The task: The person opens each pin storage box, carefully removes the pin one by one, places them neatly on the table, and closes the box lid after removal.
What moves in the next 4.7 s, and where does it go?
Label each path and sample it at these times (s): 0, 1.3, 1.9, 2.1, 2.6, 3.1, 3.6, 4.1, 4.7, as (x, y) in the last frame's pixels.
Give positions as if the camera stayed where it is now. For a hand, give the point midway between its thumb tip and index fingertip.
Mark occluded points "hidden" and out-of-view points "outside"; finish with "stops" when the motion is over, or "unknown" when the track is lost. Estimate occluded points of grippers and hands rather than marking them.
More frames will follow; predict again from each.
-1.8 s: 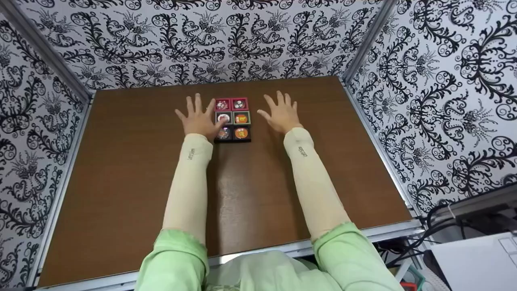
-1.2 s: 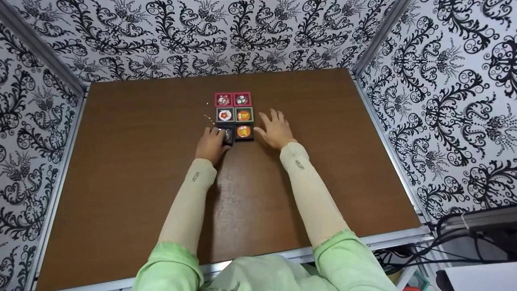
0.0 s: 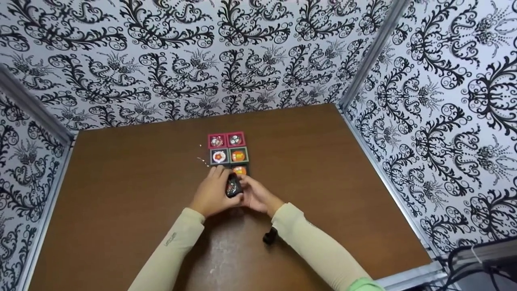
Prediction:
black pin box: (233, 186) (233, 183) (239, 177) (239, 175) (236, 176) (229, 179) (222, 187) (218, 201) (218, 204)
dark green floral pin: (233, 187) (231, 184) (240, 176) (241, 174) (238, 176) (232, 180) (249, 174) (265, 190) (266, 195)
left hand: (239, 186) (245, 182) (238, 170) (233, 169) (230, 171) (228, 179) (216, 186) (211, 199) (213, 204)
right hand: (237, 182) (236, 181) (243, 171) (245, 169) (247, 168) (231, 182) (246, 177) (261, 192) (264, 197)

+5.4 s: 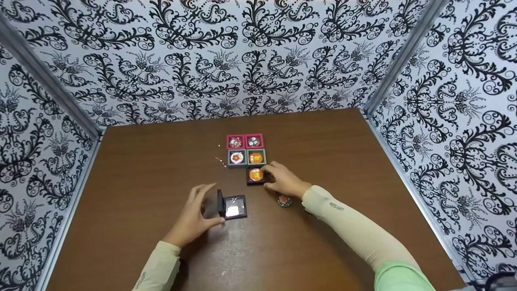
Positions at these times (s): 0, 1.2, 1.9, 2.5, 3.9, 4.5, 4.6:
black pin box: (256, 175) (244, 167) (238, 161) stops
round orange pin: (256, 175) (245, 166) (237, 160) (242, 158) stops
left hand: (222, 204) (234, 166) (243, 163) (248, 159) (253, 163) (249, 161) (247, 159)
right hand: (264, 181) (256, 176) (251, 156) (250, 151) (248, 158) stops

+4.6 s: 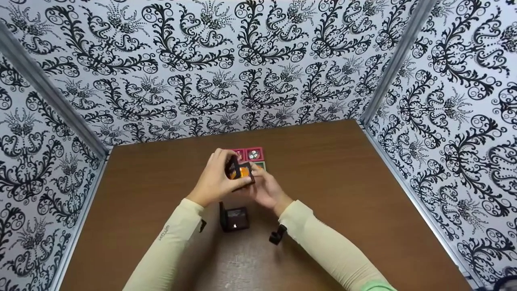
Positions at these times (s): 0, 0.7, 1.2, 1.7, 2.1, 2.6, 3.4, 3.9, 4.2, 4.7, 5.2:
black pin box: (241, 172) (246, 172) (239, 177) (238, 171) (237, 183) (236, 189) (230, 183) stops
green pin box: (259, 166) (259, 166) (259, 166) (259, 166) (259, 166) (259, 166) (256, 168) (258, 173) (254, 193) (252, 195) (260, 200)
round orange pin: (242, 172) (249, 168) (249, 173) (257, 168) (276, 176) (279, 187) stops
round orange pin: hidden hidden hidden hidden (256, 170) (256, 170) (256, 170) (261, 176) (255, 194) (252, 196) (257, 204)
left hand: (246, 170) (238, 162) (241, 167) (245, 171) (232, 180) (229, 188) (224, 180) (242, 189) (260, 195) (260, 197) (265, 203)
right hand: (247, 170) (258, 162) (250, 178) (257, 172) (275, 179) (278, 191) (262, 180) (268, 186) (263, 202) (266, 192) (266, 196)

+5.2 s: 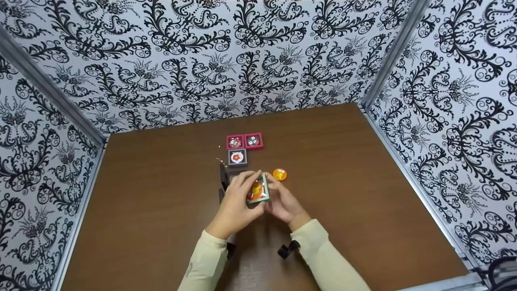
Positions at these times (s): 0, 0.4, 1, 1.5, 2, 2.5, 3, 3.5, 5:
green pin box: (258, 190) (257, 196) (258, 187) (260, 183) (246, 184) (231, 171) (198, 181) (206, 186) (206, 184)
round orange pin: (256, 191) (255, 195) (259, 187) (262, 183) (249, 185) (263, 158) (295, 167) (294, 173) (293, 172)
left hand: (264, 190) (267, 197) (259, 184) (250, 178) (244, 180) (221, 170) (189, 179) (199, 183) (183, 224)
right hand: (265, 183) (260, 188) (264, 184) (271, 178) (252, 187) (264, 161) (295, 170) (295, 176) (253, 170)

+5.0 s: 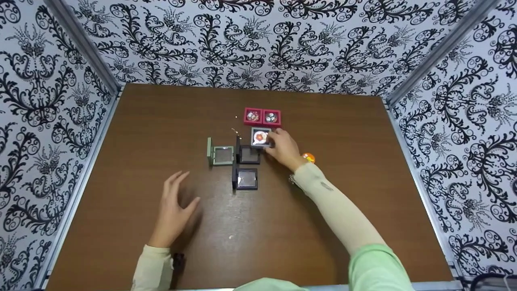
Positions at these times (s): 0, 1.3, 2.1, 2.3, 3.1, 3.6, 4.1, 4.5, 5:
gray pin box: (260, 137) (256, 195) (271, 199) (270, 202) (268, 207) (270, 208) (272, 198) (267, 195) (252, 186)
white pin with red flower: (260, 137) (255, 194) (269, 199) (268, 202) (263, 208) (263, 209) (272, 199) (267, 194) (266, 186)
left hand: (195, 188) (260, 198) (274, 202) (278, 204) (277, 212) (276, 211) (264, 195) (255, 190) (248, 185)
right hand: (268, 147) (272, 192) (277, 193) (275, 195) (267, 198) (270, 201) (277, 195) (271, 191) (263, 188)

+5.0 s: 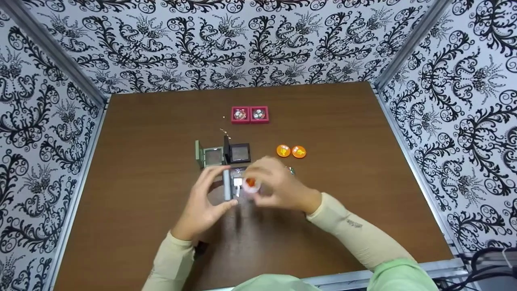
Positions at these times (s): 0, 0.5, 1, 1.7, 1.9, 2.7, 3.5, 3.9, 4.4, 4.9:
gray pin box: (234, 185) (201, 181) (209, 180) stops
pink pin box: (259, 114) (259, 114) (259, 114) (259, 114) (256, 113) (251, 174) (246, 209) (246, 204) (245, 199) (250, 190)
white pin with red flower: (251, 184) (301, 164) (300, 172) stops
left hand: (234, 185) (189, 182) (198, 181) (185, 190) (170, 203) (215, 204) (259, 207) (259, 202) stops
right hand: (250, 186) (298, 167) (298, 174) (264, 120) (260, 116) (258, 168) (249, 195) (250, 193) (250, 187) (255, 182)

